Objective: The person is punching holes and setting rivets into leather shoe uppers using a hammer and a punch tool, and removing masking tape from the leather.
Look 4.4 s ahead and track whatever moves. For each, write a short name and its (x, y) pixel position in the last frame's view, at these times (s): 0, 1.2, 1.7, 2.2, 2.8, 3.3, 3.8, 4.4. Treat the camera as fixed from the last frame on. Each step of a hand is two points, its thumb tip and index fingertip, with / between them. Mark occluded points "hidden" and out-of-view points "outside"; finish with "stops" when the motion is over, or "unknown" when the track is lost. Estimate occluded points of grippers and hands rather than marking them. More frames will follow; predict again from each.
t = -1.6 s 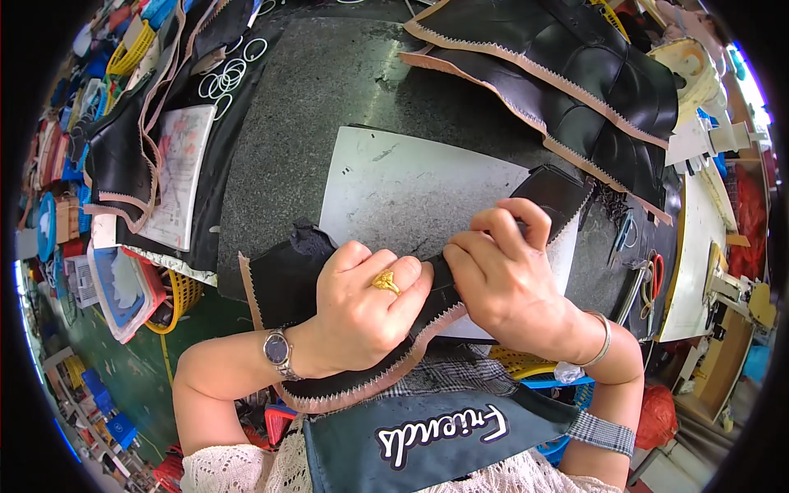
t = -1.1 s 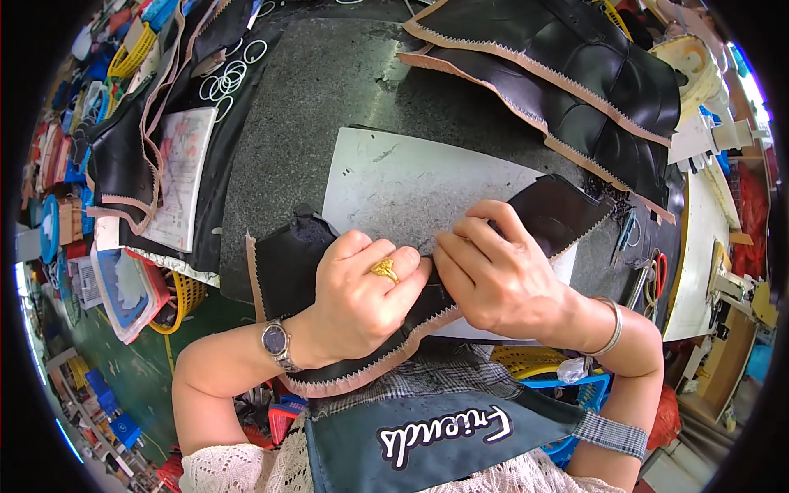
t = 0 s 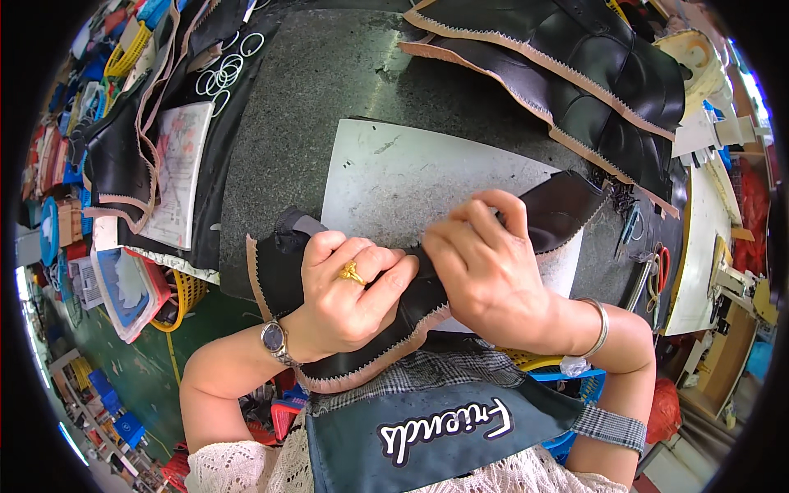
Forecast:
black leather shoe upper with tan edging: (422, 283) (406, 254) (205, 126) (142, 117) stops
black leather shoe upper with tan edging: (567, 39) (567, 39) (567, 39) (567, 39) (505, 12) outside (481, 206) (413, 241)
black leather shoe upper with tan edging: hidden hidden hidden hidden (472, 91) (433, 61) stops
small metal buckle: hidden (411, 208) (167, 99) (152, 68) stops
small metal buckle: hidden hidden hidden hidden hidden hidden (600, 193) (484, 290)
left hand: (382, 282)/(408, 257) (368, 208)/(370, 181) (150, 139)/(142, 101) (482, 104)/(541, 54) (370, 121)/(416, 28) outside (396, 311)/(424, 247) (360, 273)/(352, 261)
right hand: (444, 272)/(448, 250) (454, 253)/(434, 205) (550, 345)/(535, 305) (661, 453)/(671, 446) (627, 153)/(628, 131) (601, 185)/(604, 177) (600, 198)/(605, 188) (521, 285)/(512, 276)

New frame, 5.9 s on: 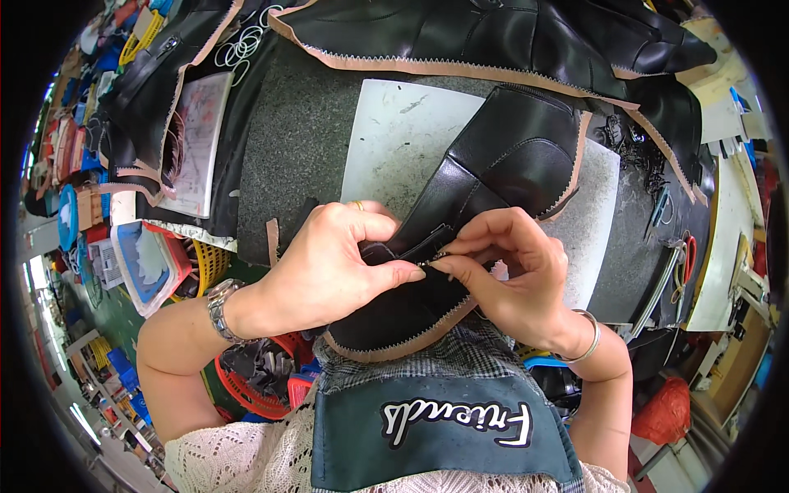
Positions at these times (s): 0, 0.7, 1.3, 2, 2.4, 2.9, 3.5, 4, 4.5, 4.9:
black leather shoe upper with tan edging: (456, 222) (450, 264) (463, 226) (463, 236) (464, 263) (455, 255) (447, 259) (436, 250) (439, 248) (430, 245)
small metal buckle: (432, 260) (440, 252) (447, 245) hidden hidden hidden hidden hidden hidden hidden
left hand: (405, 274)/(404, 253) (420, 275)/(424, 256) (427, 261)/(435, 243) (431, 278)/(437, 249) (409, 287)/(454, 250) (413, 259)/(444, 230) (416, 254)/(442, 234) (398, 239)/(417, 219) (404, 235)/(425, 217) (398, 224)/(419, 207)
right hand: (446, 256)/(468, 235) (475, 265)/(457, 240) (456, 265)/(471, 252) (472, 241)/(484, 226) (499, 288)/(493, 258) (497, 268)/(490, 229) (494, 258)/(499, 239) (473, 246)/(482, 233) (459, 237)/(463, 221) (463, 237)/(470, 225)

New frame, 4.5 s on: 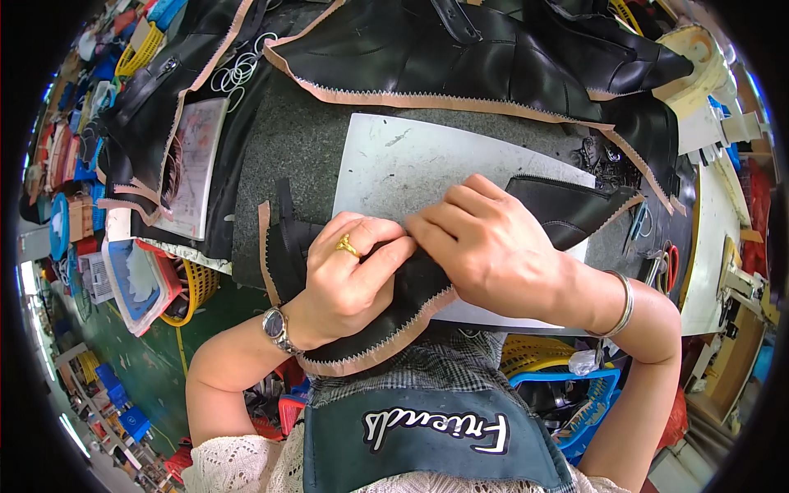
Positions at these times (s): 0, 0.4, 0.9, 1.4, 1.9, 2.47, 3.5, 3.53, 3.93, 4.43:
black leather shoe upper with tan edging: (422, 271) (412, 269) (160, 84) (159, 111) stops
black leather shoe upper with tan edging: (444, 62) (444, 62) (444, 62) (444, 62) (455, 143) (383, 184) (401, 216) (401, 217) (416, 218) (415, 219)
small metal buckle: hidden hidden hidden hidden (655, 171) (458, 182) (437, 195) (431, 201) (404, 247) (410, 236)
left hand: (388, 260)/(406, 243) (382, 250)/(401, 235) (153, 41)/outside (306, 45)/(388, 32) (349, 260)/(372, 231) (365, 114)/(354, 118) (368, 229)/(357, 222) (369, 231)/(365, 222) (372, 262)/(375, 251) (386, 261)/(375, 252)
right hand: (440, 261)/(442, 246) (443, 261)/(449, 250) (628, 188)/(634, 163) (617, 183)/(618, 171) (665, 183)/(663, 170) (468, 191)/(462, 182) (444, 199)/(442, 182) (442, 207)/(441, 191) (419, 247)/(419, 233) (416, 243)/(420, 224)

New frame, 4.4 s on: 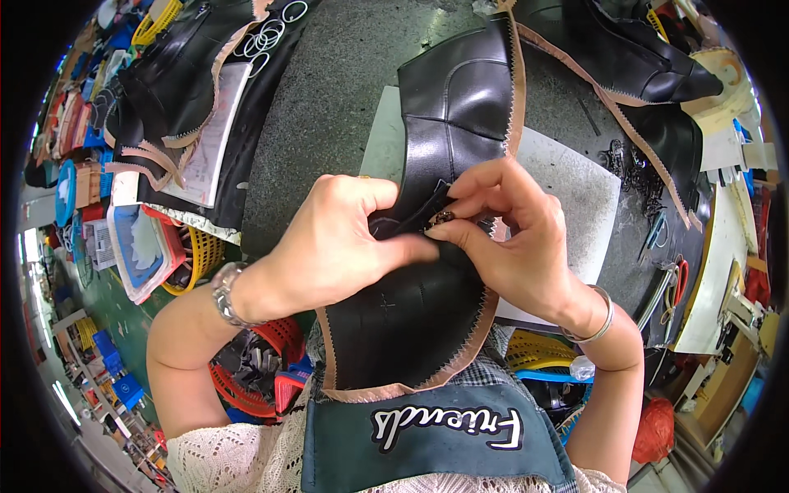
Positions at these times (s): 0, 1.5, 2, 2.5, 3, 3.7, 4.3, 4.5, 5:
black leather shoe upper with tan edging: (438, 203) (441, 200) (442, 200) (460, 222) (443, 214) (435, 211) (429, 208) (431, 202) (433, 221)
left hand: (411, 242)/(400, 231) (435, 239)/(398, 238) (430, 232)/(406, 231) (431, 234)/(439, 191) (409, 210)/(428, 179) (400, 198)/(430, 171) (405, 181)/(407, 177) (397, 177)/(412, 159) (401, 204)/(429, 175)
right hand: (445, 226)/(453, 206) (462, 217)/(472, 182) (464, 218)/(477, 191) (494, 219)/(474, 192) (477, 219)/(474, 195) (470, 191)/(475, 176) (468, 192)/(475, 180) (471, 185)/(479, 177) (475, 209)/(466, 175)

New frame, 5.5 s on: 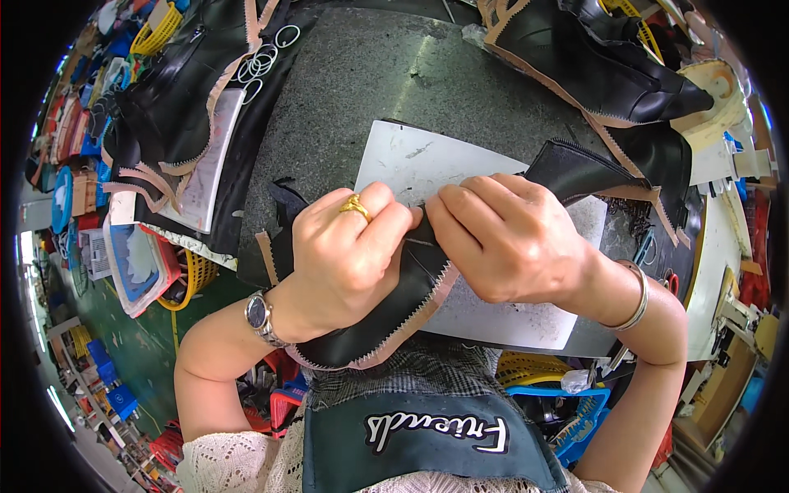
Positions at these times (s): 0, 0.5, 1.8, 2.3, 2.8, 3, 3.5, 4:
black leather shoe upper with tan edging: (419, 256) (410, 257) (151, 92) (220, 102) stops
black leather shoe upper with tan edging: (592, 64) (592, 64) (592, 64) (592, 64) (589, 101) (510, 212) (453, 206) (441, 233)
small metal buckle: hidden hidden hidden hidden (632, 216) (625, 218) (619, 227) (458, 245)
left hand: (389, 230)/(399, 224) (371, 238)/(393, 225) (137, 41)/(157, 1) (313, 56)/outside (520, 133)/(574, 136) (373, 403)/(405, 321) (424, 206)/(426, 172) (415, 259)/(407, 254)
right hand: (461, 244)/(457, 222) (440, 240)/(444, 223) (615, 194)/(627, 165) (614, 226)/(620, 210) (638, 224)/(638, 211) (631, 222)/(631, 211) (631, 225)/(630, 215) (470, 248)/(476, 231)

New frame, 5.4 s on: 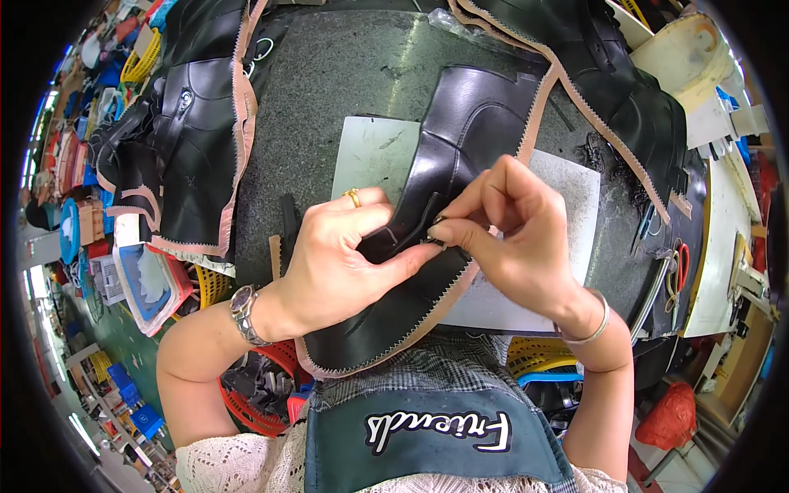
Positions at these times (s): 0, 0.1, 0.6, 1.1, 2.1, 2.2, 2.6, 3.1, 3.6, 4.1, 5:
black leather shoe upper with tan edging: (425, 222) (425, 222) (432, 234) (425, 237) (418, 242) (418, 243) (418, 238) stops
small metal buckle: (436, 228) (434, 225) hidden hidden (410, 228) (409, 227) (409, 223) (401, 217) hidden hidden hidden
left hand: (421, 255)/(411, 231) (421, 251)/(415, 231) (392, 244)/(418, 208) (399, 245)/(414, 223) (388, 218)/(401, 216) (387, 218)/(401, 214) (390, 211)/(401, 219) (380, 206)/(373, 218) (382, 231)/(382, 220) (388, 231)/(381, 232) (362, 243)/(383, 221)
right hand: (442, 225)/(493, 220) (442, 222)/(476, 204) (462, 232)/(461, 214) (464, 244)/(463, 223) (453, 248)/(448, 234) (455, 248)/(452, 231) (453, 246)/(451, 226) (439, 235)/(436, 215) (440, 247)/(430, 224) (435, 243)/(428, 219) (448, 242)/(439, 215)

